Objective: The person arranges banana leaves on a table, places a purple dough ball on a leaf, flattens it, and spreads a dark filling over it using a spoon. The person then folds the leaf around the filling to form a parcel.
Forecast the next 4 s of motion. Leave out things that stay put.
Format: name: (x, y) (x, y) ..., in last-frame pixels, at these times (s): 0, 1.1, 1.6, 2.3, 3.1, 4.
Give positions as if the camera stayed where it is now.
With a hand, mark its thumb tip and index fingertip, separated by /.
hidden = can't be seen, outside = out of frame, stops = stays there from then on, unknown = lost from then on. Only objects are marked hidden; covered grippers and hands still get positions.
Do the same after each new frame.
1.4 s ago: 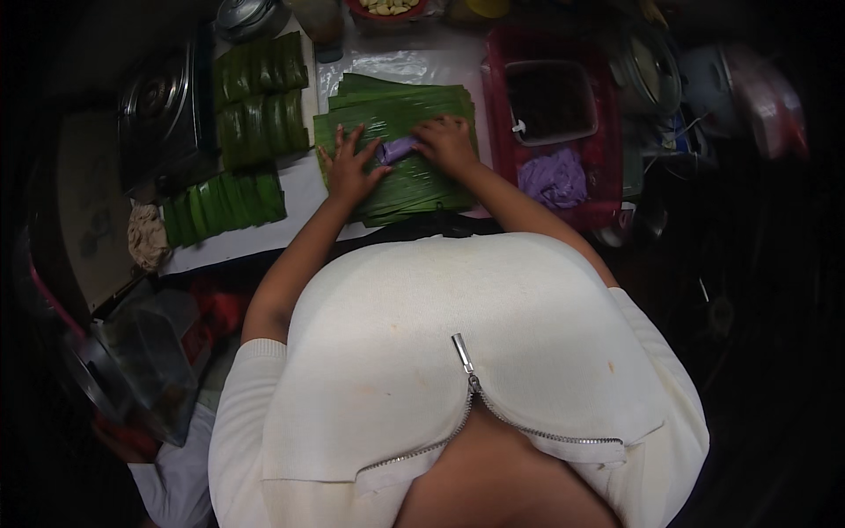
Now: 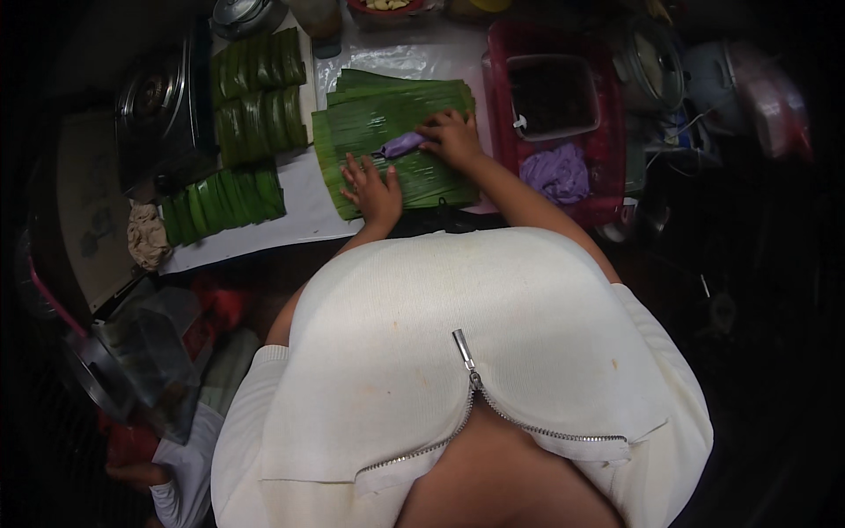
purple dough roll: (403, 144) (402, 143) (417, 135) (421, 136) (416, 137) (409, 139)
left hand: (391, 170)/(369, 156) (402, 166)/(392, 143) (427, 160)/(427, 132) (433, 162)/(437, 132) (428, 159)/(428, 121) (412, 171)/(411, 140)
right hand: (423, 151)/(416, 129) (411, 150)/(404, 125) (448, 144)/(447, 125) (452, 135)/(452, 125) (437, 142)/(433, 130) (421, 166)/(423, 132)

